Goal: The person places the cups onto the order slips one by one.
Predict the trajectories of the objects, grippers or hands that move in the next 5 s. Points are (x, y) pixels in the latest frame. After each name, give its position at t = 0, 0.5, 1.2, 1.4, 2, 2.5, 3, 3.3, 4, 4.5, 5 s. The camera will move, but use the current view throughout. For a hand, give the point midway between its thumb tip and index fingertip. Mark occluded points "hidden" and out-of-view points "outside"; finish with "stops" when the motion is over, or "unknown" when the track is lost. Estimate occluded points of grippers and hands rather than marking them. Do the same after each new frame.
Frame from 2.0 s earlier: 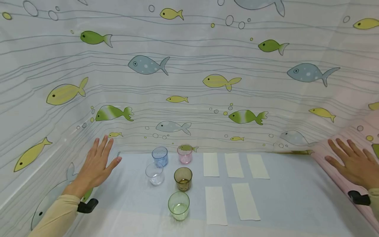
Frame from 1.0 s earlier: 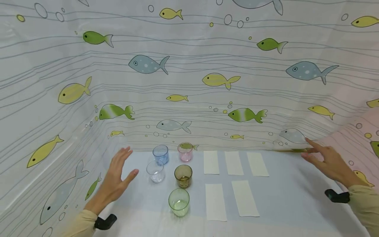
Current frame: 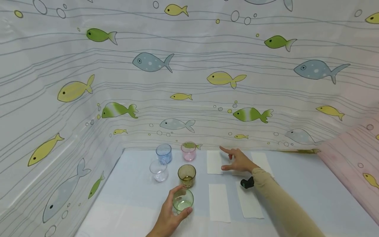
green glass cup: (183, 201) (183, 201) (184, 201) (184, 201) (188, 168) (197, 140) (206, 137) (212, 144) (216, 155) stops
left hand: (184, 197) (184, 200) (183, 201) (183, 201) (188, 168) (196, 139) (206, 134) (211, 141) (215, 153) stops

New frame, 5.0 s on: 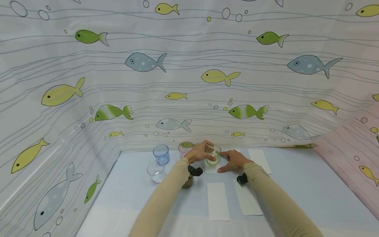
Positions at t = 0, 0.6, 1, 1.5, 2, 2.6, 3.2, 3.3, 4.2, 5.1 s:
brown glass cup: (188, 182) (188, 182) (188, 182) (188, 182) (183, 177) (182, 175) (182, 176) (182, 175) (182, 176) (187, 178)
left hand: (212, 153) (211, 147) (202, 152) (186, 166) (183, 170) (184, 174) (185, 176) (185, 176) (185, 177) (189, 178)
right hand: (216, 163) (216, 164) (216, 164) (216, 163) (216, 163) (218, 160) (237, 155) (239, 156) (237, 163) (237, 163)

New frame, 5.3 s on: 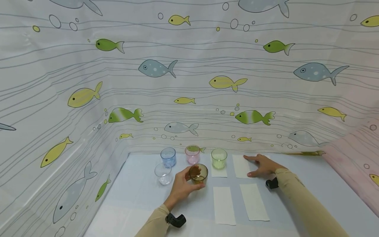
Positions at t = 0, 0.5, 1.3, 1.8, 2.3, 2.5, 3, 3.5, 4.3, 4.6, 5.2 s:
brown glass cup: (198, 174) (204, 161) (229, 141) (238, 143) (244, 150) (246, 154) (243, 158) stops
left hand: (199, 177) (205, 163) (229, 144) (239, 145) (245, 150) (246, 153) (242, 158) (243, 157) (243, 158) (244, 158) (241, 153)

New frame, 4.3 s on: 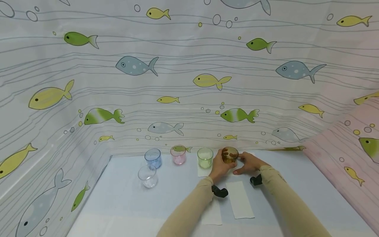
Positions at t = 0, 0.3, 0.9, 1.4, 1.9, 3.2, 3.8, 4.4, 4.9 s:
left hand: (229, 157) (229, 157) (226, 152) (213, 145) (163, 146) (146, 175) stops
right hand: (232, 166) (232, 166) (230, 167) (232, 166) (233, 166) (234, 165) (246, 160) (253, 164) (253, 167)

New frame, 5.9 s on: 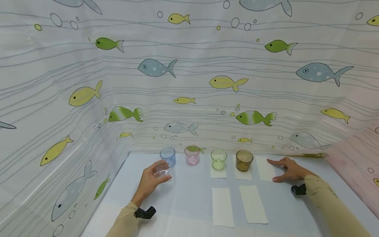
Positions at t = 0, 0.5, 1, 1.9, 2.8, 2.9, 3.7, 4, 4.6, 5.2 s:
clear glass cup: (164, 172) (183, 157) (205, 148) (250, 141) (275, 159) (275, 160) (270, 165) stops
left hand: (165, 170) (182, 158) (204, 150) (250, 143) (274, 159) (274, 160) (269, 163) (268, 163) (269, 159) (267, 148)

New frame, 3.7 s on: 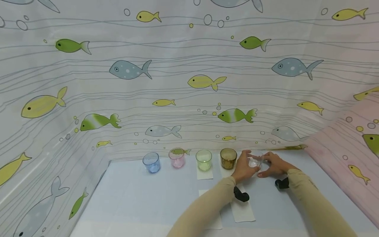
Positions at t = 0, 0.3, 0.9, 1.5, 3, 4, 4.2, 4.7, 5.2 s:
left hand: (253, 160) (253, 160) (253, 156) (249, 145) (148, 157) stops
right hand: (257, 168) (256, 168) (254, 167) (255, 167) (258, 167) (263, 178) (252, 184) (217, 202) (212, 207)

